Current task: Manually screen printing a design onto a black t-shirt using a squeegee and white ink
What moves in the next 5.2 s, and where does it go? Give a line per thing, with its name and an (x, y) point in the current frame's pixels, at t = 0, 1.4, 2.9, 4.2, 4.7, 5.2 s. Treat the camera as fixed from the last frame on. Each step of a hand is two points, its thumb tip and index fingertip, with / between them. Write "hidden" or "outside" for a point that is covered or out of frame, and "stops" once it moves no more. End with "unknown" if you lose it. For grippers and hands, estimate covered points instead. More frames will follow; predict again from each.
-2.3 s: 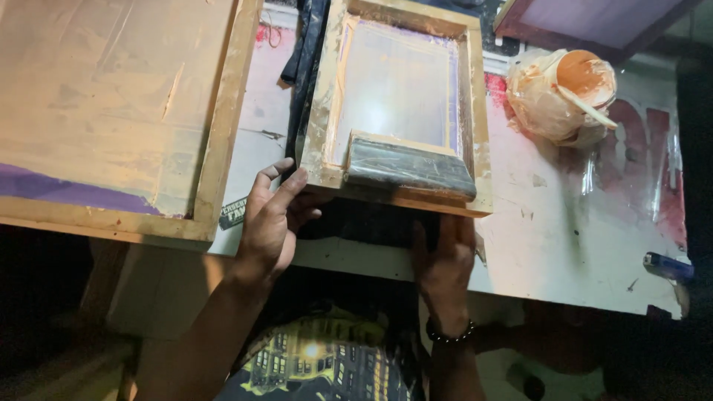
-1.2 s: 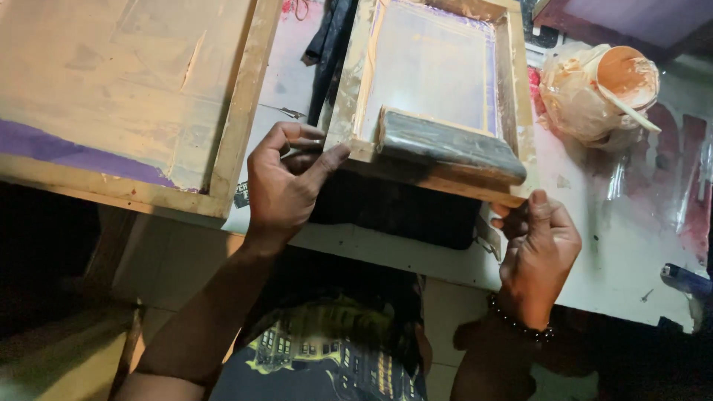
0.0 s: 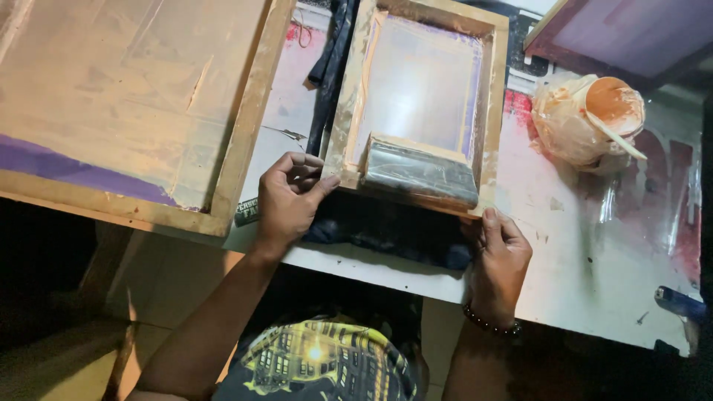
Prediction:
squeegee with gray handle: (420, 170) (443, 99) (442, 9) (441, 91) (421, 79) (430, 27)
left hand: (337, 178)/(319, 164) (399, 115)/(395, 106) (399, 18)/(411, 16) (416, 77)/(424, 62) (388, 89)/(397, 84) (395, 38)/(417, 21)
right hand: (488, 212)/(482, 212) (454, 142)/(456, 126) (464, 58)/(467, 36) (461, 114)/(485, 104) (449, 103)/(445, 96) (430, 64)/(434, 30)

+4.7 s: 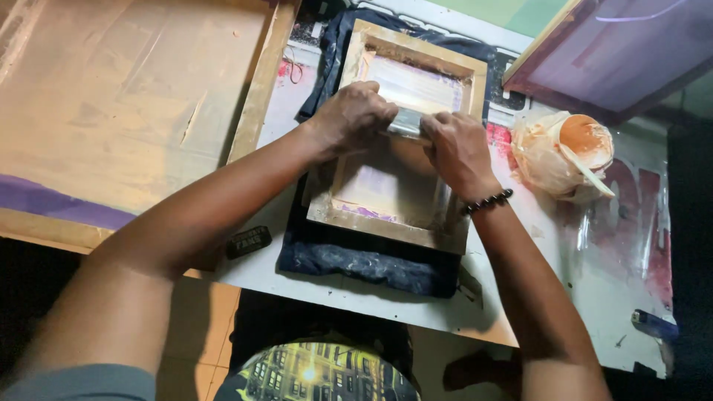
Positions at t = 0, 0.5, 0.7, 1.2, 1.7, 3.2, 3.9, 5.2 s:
squeegee with gray handle: (405, 124) (410, 78) (406, 98) (402, 185) (409, 147) (404, 152) (402, 87) (421, 125)
left hand: (375, 124)/(383, 120) (381, 77)/(401, 63) (374, 95)/(381, 86) (375, 176)/(376, 161) (371, 142)/(383, 130) (360, 147)/(376, 133) (371, 84)/(379, 72) (374, 122)/(391, 112)
right hand: (433, 137)/(429, 131) (415, 100)/(418, 70) (410, 119)/(428, 108) (417, 198)/(437, 192) (439, 154)/(432, 146) (419, 174)/(434, 165) (411, 108)/(422, 91) (435, 150)/(457, 149)

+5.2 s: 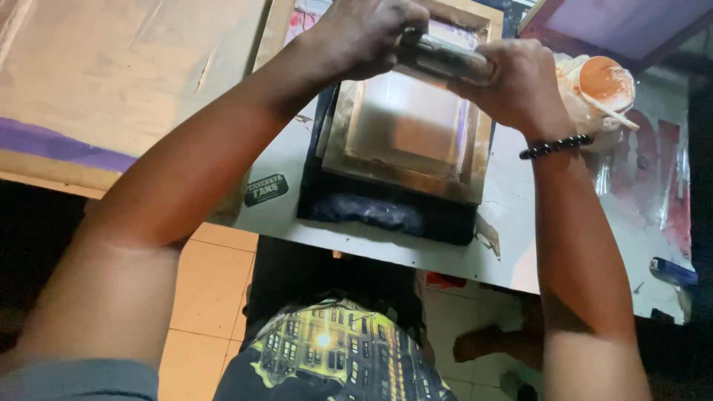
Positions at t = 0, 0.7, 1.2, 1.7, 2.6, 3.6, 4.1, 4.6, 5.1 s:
squeegee with gray handle: (441, 60) (443, 23) (427, 66) (431, 43) (425, 59) (420, 29) (411, 143) (421, 79) (435, 33)
left hand: (393, 59)/(411, 46) (399, 18)/(408, 13) (396, 57)/(396, 53) (400, 40)/(398, 41) (389, 45)/(390, 46) (381, 32)/(392, 17) (366, 142)/(372, 122) (386, 74)/(389, 77) (398, 23)/(417, 12)
right hand: (455, 89)/(479, 86) (469, 56)/(476, 44) (429, 90)/(457, 86) (456, 69)/(454, 60) (431, 81)/(454, 78) (428, 51)/(435, 28) (429, 148)/(445, 143) (455, 101)/(448, 94) (448, 57)/(467, 38)

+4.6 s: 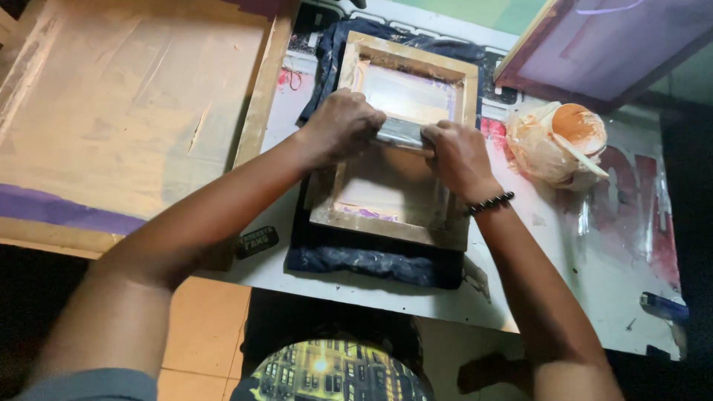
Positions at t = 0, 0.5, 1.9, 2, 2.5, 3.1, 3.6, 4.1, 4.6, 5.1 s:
squeegee with gray handle: (401, 133) (414, 85) (407, 207) stops
left hand: (368, 129)/(370, 132) (377, 82)/(393, 72) (354, 220)/(350, 188) (342, 206)/(336, 173) (331, 213)/(312, 194) (316, 198)/(313, 185) (314, 191)/(312, 180) (322, 212)/(310, 185) (324, 215)/(317, 196) (328, 217)/(316, 184)
right hand: (435, 150)/(427, 145) (426, 109)/(443, 91) (451, 228)/(460, 216) (470, 217)/(475, 210) (461, 237)/(463, 221) (458, 276)/(487, 228) (412, 288)/(411, 273) (459, 255)/(482, 237) (467, 240)/(465, 235) (454, 240)/(463, 222)

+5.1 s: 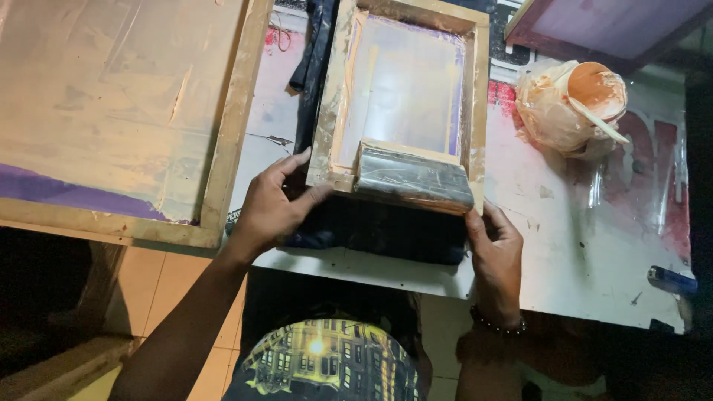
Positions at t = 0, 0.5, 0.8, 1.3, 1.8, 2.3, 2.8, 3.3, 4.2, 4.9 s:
small wooden screen printing frame: (403, 98) (399, 96) (402, 81) (405, 69) (407, 76) stops
squeegee with gray handle: (413, 177) (413, 177) (413, 177) (413, 177) (413, 177) (413, 177) (420, 141) (448, 1) outside (421, 3)
black t-shirt on a board: (377, 234) (378, 226) (381, 214) (386, 197) (389, 208) (382, 209) stops
left hand: (325, 186)/(312, 150) (315, 211)/(305, 139) (323, 197)/(309, 125) (330, 183)/(312, 110) (332, 191)/(315, 129) (312, 200)/(300, 136) (392, 155)/(398, 142) (403, 23)/(415, 22) (393, 23)/(432, 11) (390, 20)/(410, 8)
right hand: (461, 211)/(471, 191) (430, 237)/(471, 179) (429, 225)/(469, 165) (435, 210)/(474, 149) (448, 215)/(483, 169) (443, 227)/(485, 184) (442, 175)/(436, 144) (466, 48)/(473, 34) (460, 29)/(450, 31) (420, 46)/(435, 24)

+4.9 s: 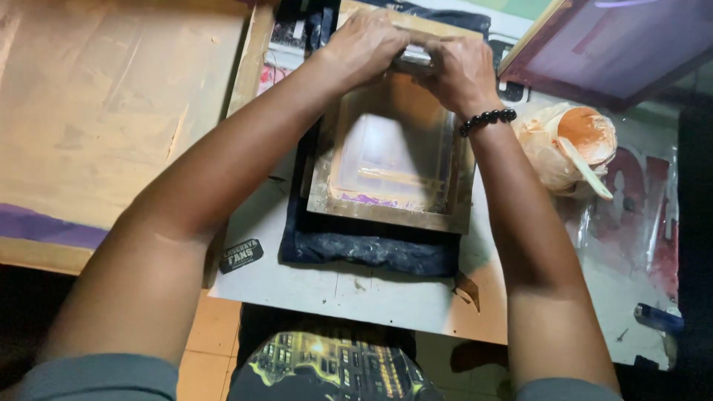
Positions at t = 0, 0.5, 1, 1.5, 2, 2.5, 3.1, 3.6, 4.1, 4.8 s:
squeegee with gray handle: (412, 59) (416, 119) (420, 97) (412, 121) (401, 185) (407, 92) (410, 65) (408, 133) (402, 65) (403, 134)
left hand: (386, 55)/(406, 44) (381, 117)/(389, 115) (381, 90)/(392, 93) (377, 116)/(381, 112) (376, 175)/(383, 171) (385, 86)/(386, 90) (374, 63)/(392, 51) (367, 125)/(387, 122) (370, 70)/(387, 58) (369, 126)/(384, 120)
right hand: (415, 80)/(431, 60) (429, 134)/(432, 129) (443, 113)/(446, 110) (417, 131)/(434, 128) (415, 194)/(442, 186) (423, 99)/(423, 91) (423, 79)/(419, 52) (416, 147)/(443, 143) (399, 82)/(415, 65) (412, 146)/(442, 144)

